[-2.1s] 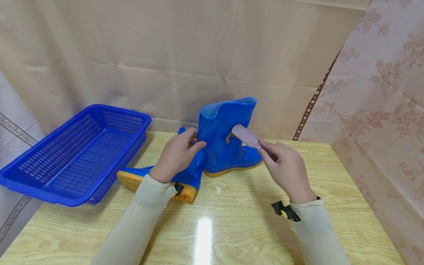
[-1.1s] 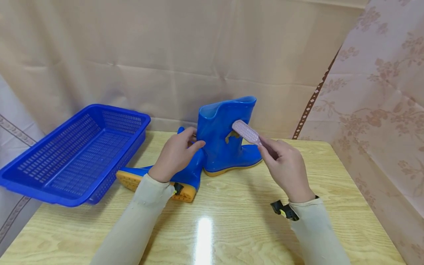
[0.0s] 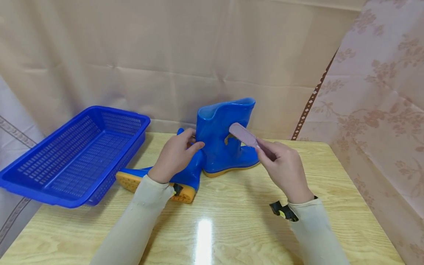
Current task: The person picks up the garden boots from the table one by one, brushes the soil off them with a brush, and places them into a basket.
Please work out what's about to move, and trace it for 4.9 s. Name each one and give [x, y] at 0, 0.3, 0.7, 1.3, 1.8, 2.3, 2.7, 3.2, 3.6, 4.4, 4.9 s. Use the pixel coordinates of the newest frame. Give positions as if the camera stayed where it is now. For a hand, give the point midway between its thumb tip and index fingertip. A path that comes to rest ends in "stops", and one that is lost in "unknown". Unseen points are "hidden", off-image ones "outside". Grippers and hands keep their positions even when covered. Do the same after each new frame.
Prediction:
mauve scrubbing brush: [250, 139] [251, 142] [251, 147] [246, 146] [240, 151] [237, 150] [245, 150] [240, 147] [240, 150] [244, 144] [276, 132]
right hand: [257, 145] [257, 147] [257, 151] [251, 152] [247, 156] [244, 155] [250, 159] [246, 159] [247, 163] [253, 161] [271, 143]

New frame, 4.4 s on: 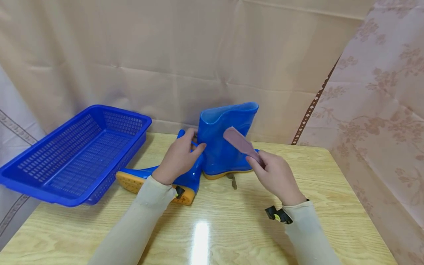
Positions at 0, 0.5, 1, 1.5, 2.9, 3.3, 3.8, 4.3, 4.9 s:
blue rubber boot with yellow sole: [225, 141] [226, 144] [228, 142] [212, 126] [212, 140] [208, 127] [200, 122] [199, 118] [201, 116]
mauve scrubbing brush: [246, 146] [278, 135] [269, 141] [270, 141] [262, 154] [263, 147] [260, 146] stops
left hand: [204, 140] [210, 146] [207, 147] [190, 127] [187, 130] [185, 124] [183, 118] [184, 113] [185, 110]
right hand: [254, 164] [273, 147] [269, 152] [270, 151] [265, 156] [266, 152] [263, 151] [264, 156] [265, 157]

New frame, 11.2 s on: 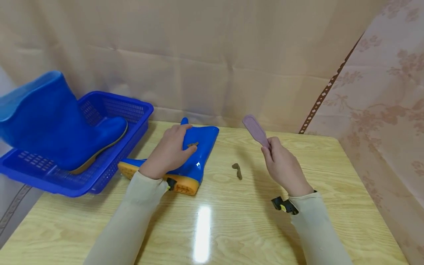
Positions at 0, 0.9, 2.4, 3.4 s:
left hand: [195, 135] [196, 137] [177, 145] [182, 140]

